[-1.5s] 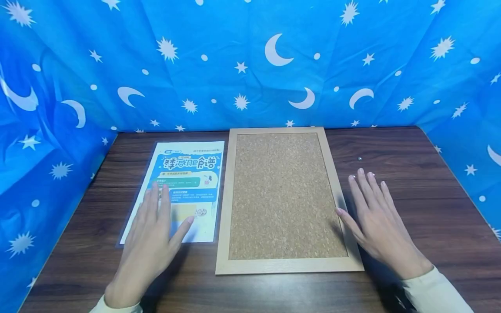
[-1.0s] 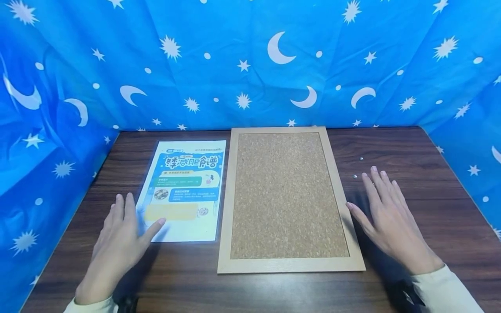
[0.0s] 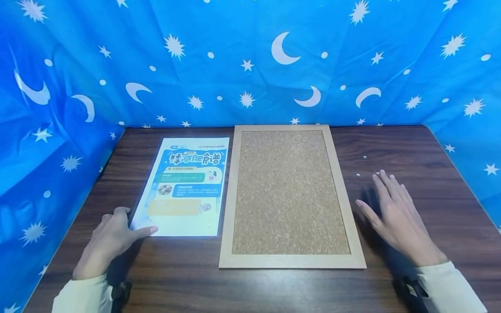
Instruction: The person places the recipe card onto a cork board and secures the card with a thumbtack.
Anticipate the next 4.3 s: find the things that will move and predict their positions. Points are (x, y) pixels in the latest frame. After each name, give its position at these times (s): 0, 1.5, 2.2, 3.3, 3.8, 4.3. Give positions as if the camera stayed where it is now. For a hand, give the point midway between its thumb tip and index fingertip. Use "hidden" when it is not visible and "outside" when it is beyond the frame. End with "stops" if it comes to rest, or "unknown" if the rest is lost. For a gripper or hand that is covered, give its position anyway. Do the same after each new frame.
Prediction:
laminated recipe card: (186, 183) (183, 163) (237, 168) (272, 181) (279, 181) (284, 184)
left hand: (132, 217) (122, 195) (174, 194) (219, 210) (228, 216) (232, 221)

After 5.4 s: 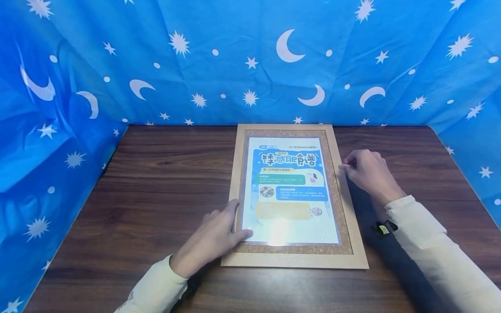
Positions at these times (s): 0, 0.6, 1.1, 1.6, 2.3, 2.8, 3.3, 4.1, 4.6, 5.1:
silver thumbtack: (341, 167) (305, 158) (284, 152) (273, 148) (262, 148) (262, 146) (258, 143) stops
left hand: (235, 213) (247, 203) (248, 200) (261, 217) (262, 222) (263, 218) (263, 217) unknown
right hand: (331, 167) (294, 158) (273, 152) (262, 150) (252, 148) (251, 146) (247, 142) (245, 141) (245, 141) (249, 141)

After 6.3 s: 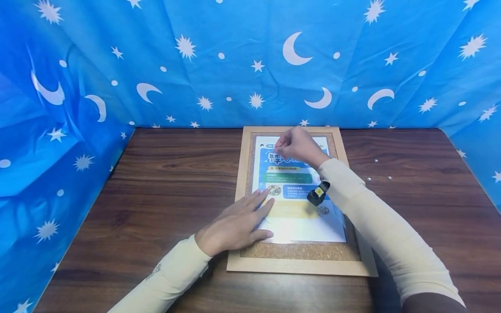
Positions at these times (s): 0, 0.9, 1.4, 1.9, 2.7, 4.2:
silver thumbtack: (390, 177) (390, 177) (390, 177) (390, 177) (389, 177) (367, 171)
right hand: (265, 151) (326, 166) (360, 171) (375, 174) (376, 177) (352, 171)

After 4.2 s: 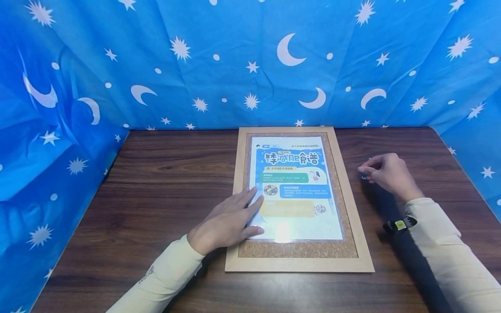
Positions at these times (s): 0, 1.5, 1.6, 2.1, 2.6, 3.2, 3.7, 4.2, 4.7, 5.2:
silver thumbtack: (361, 170) (326, 169) (322, 166) (317, 158) (319, 151) (317, 145) stops
right hand: (347, 170) (315, 170) (313, 168) (307, 160) (307, 151) (306, 143) (306, 141) (303, 142) (304, 142) (306, 146)

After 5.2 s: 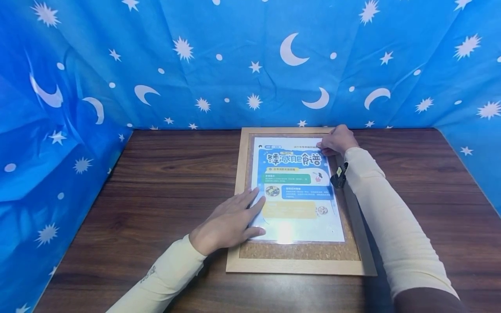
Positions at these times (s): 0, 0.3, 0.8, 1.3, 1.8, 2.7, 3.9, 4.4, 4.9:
silver thumbtack: hidden hidden hidden hidden (366, 182) (365, 182) (333, 179) (296, 198) (273, 215)
right hand: (308, 144) (309, 145) (307, 145) (312, 146) (336, 154) (351, 180) (322, 176) (286, 197) (264, 214)

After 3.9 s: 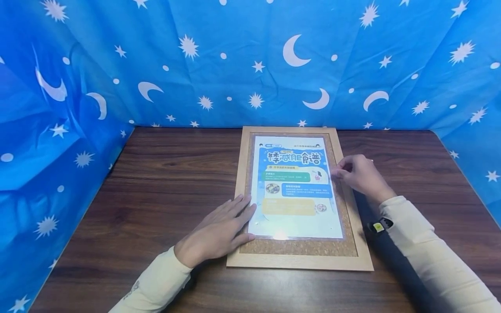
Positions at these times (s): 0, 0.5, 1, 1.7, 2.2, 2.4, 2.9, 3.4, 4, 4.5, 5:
silver thumbtack: (333, 175) (297, 193) (276, 209) (260, 219) stops
right hand: (322, 172) (287, 192) (266, 208) (250, 217) (248, 221) (249, 221) (250, 221) (250, 221) (251, 219) (256, 213) (304, 181)

